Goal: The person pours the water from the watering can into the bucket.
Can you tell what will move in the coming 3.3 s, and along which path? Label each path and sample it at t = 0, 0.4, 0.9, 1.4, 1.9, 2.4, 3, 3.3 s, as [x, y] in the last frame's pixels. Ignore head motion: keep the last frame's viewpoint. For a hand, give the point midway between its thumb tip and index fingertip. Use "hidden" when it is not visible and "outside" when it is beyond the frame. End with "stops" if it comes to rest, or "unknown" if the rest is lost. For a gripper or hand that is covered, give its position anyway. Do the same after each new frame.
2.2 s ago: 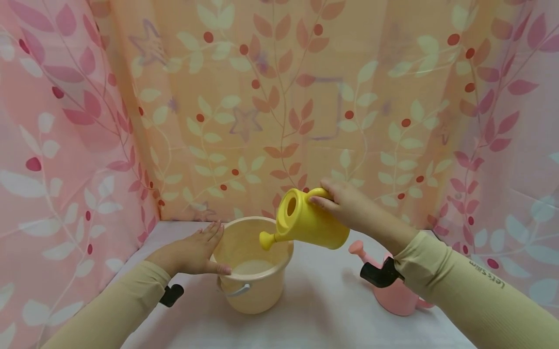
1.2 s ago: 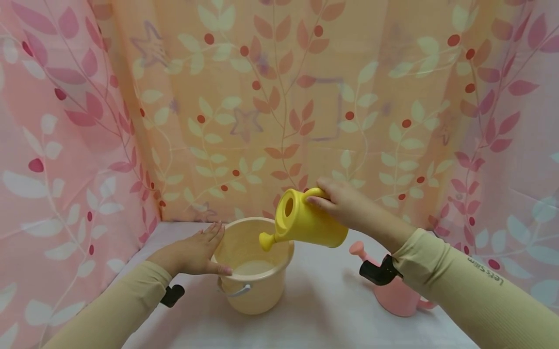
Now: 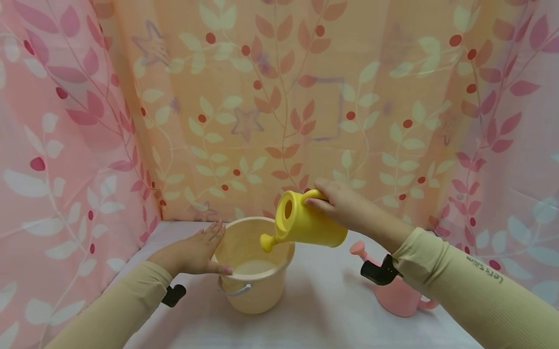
yellow watering can: [313, 220] [313, 220] [312, 220] [311, 220] [310, 220] [309, 221] [303, 221] [301, 220]
right hand: [309, 205] [308, 206] [308, 206] [305, 206] [305, 206] [301, 207] [287, 207] [287, 207]

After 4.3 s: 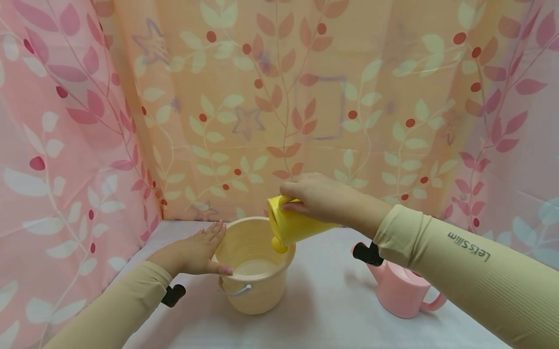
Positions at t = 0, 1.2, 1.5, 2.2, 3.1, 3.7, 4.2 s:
yellow watering can: [300, 222] [300, 222] [300, 222] [301, 223] [307, 219] [321, 221] [327, 232]
right hand: [286, 209] [287, 210] [285, 210] [286, 210] [293, 207] [322, 203] [341, 214]

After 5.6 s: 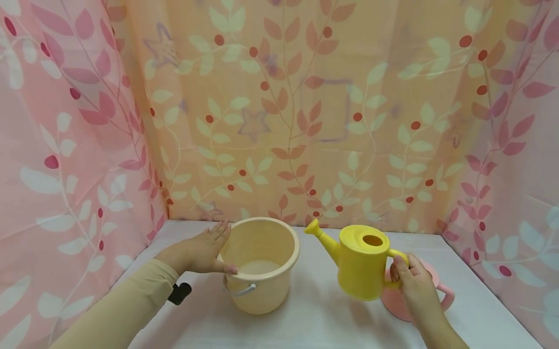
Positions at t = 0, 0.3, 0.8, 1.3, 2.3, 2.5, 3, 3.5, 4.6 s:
yellow watering can: [362, 263] [359, 274] [350, 284] [347, 286] [340, 288] stops
right hand: [395, 264] [389, 276] [379, 287] [375, 293] [361, 299] [360, 300] [378, 282] [413, 260] [441, 286]

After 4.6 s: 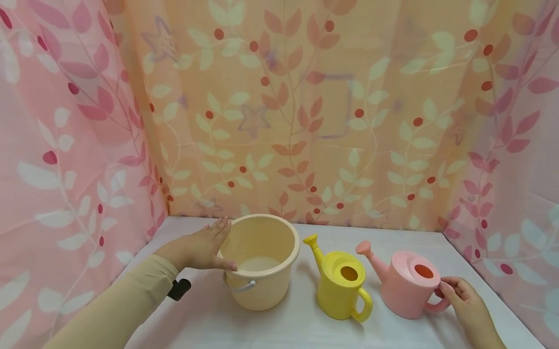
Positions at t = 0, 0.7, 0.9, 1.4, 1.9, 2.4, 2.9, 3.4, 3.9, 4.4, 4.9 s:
pink watering can: [410, 284] [406, 284] [405, 284] [406, 283] [412, 259] [404, 231] [377, 217] [355, 216] [346, 220] [340, 223] [333, 226]
right hand: [441, 284] [433, 299] [433, 298] [434, 287] [442, 266] [434, 232] [409, 213] [384, 207] [368, 208] [355, 209] [348, 212]

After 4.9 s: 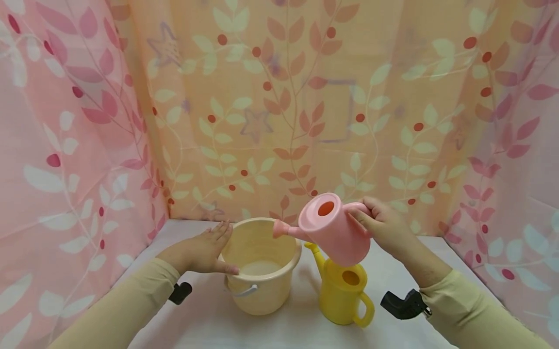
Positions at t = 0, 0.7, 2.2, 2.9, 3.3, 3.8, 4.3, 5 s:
right hand: [350, 216] [346, 216] [343, 210] stops

